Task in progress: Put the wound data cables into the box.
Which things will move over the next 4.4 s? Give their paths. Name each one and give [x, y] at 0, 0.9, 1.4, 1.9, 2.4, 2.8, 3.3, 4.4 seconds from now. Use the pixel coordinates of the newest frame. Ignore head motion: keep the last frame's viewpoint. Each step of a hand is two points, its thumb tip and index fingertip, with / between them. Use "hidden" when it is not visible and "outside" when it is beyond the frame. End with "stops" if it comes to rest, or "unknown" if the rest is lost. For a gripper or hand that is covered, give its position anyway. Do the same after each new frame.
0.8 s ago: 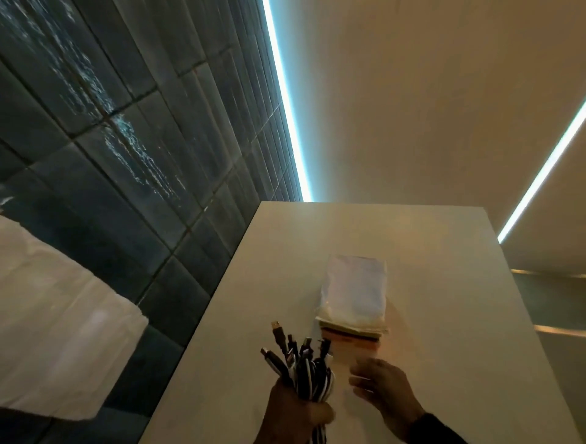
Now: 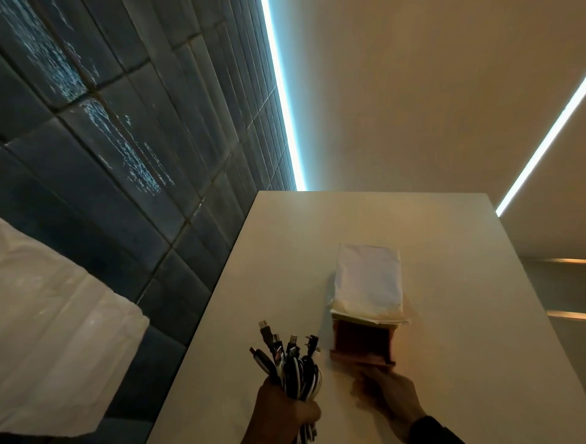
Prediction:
bundle of black and white data cables: [297, 377] [374, 426] [376, 422] [367, 362] [356, 353] [357, 359] [360, 351] [359, 345]
left hand: [323, 429]/[317, 381] [329, 432]/[350, 411] [343, 408]/[364, 377] [352, 364]/[326, 333] [339, 366]/[344, 349] [342, 358]/[342, 348] [335, 367]/[346, 356] [358, 365]/[344, 352]
right hand: [362, 372]/[360, 379] [345, 398]/[329, 377] [353, 415]/[341, 414] [351, 364]/[342, 374] [344, 344]/[342, 349] [341, 320]/[355, 330] [372, 365]/[381, 364] [357, 365]/[367, 361]

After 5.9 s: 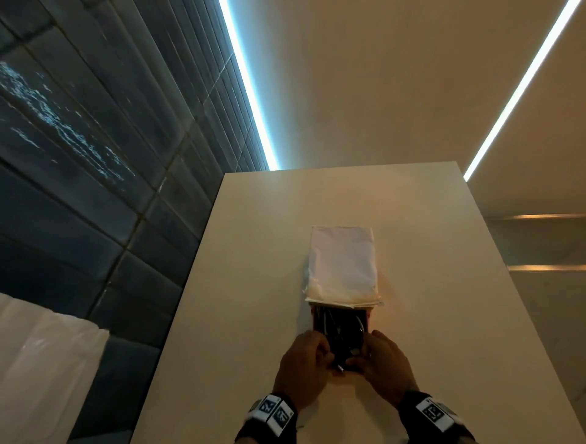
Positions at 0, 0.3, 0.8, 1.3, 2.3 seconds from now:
bundle of black and white data cables: [342, 335] [342, 336] [342, 338] [341, 336] [336, 313]
small reddish-brown wooden drawer: [342, 340] [342, 340] [342, 340] [341, 341] [340, 317]
left hand: [332, 360]/[328, 351] [332, 357]/[328, 349] [331, 360]/[321, 331] [339, 374]/[327, 334] [326, 321]/[311, 306]
right hand: [349, 361]/[365, 358] [356, 348]/[368, 366] [368, 345]/[366, 341] [355, 358]/[363, 360] [361, 318]/[378, 315]

